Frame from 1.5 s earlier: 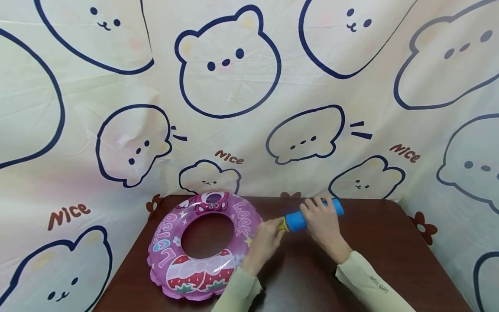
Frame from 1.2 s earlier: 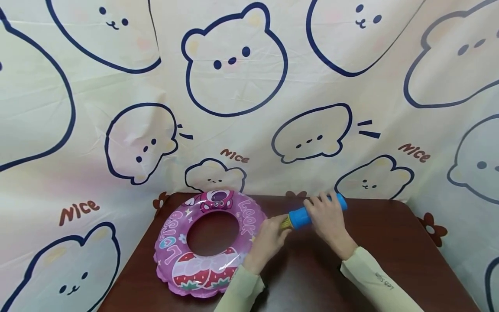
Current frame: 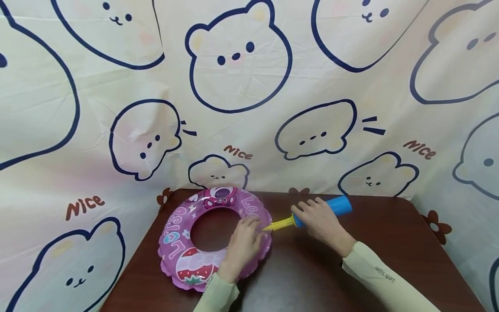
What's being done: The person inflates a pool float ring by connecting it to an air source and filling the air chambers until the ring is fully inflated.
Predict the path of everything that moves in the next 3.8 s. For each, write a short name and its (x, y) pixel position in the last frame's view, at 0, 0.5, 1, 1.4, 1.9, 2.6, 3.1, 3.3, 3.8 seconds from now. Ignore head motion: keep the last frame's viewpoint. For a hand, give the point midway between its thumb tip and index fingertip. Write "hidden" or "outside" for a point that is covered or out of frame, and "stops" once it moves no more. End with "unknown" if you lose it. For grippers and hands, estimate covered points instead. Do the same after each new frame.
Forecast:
blue and yellow hand air pump: (317, 212) (317, 215) (316, 212) (318, 212) (334, 215) (363, 223) (386, 234) (391, 238) (399, 239)
right hand: (294, 219) (284, 224) (286, 224) (287, 223) (301, 217) (338, 211) (366, 216) (374, 220) (381, 223)

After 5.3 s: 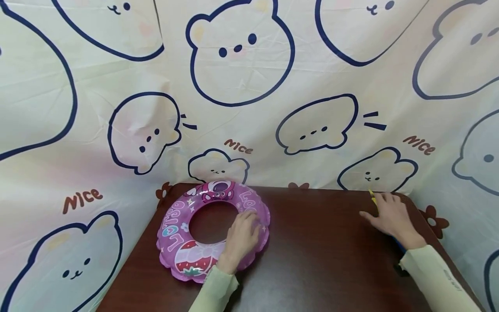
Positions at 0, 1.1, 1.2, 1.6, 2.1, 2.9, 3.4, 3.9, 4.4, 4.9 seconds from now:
right hand: (361, 204) (268, 223) (266, 224) (262, 223) (260, 220) (256, 224) (254, 225) stops

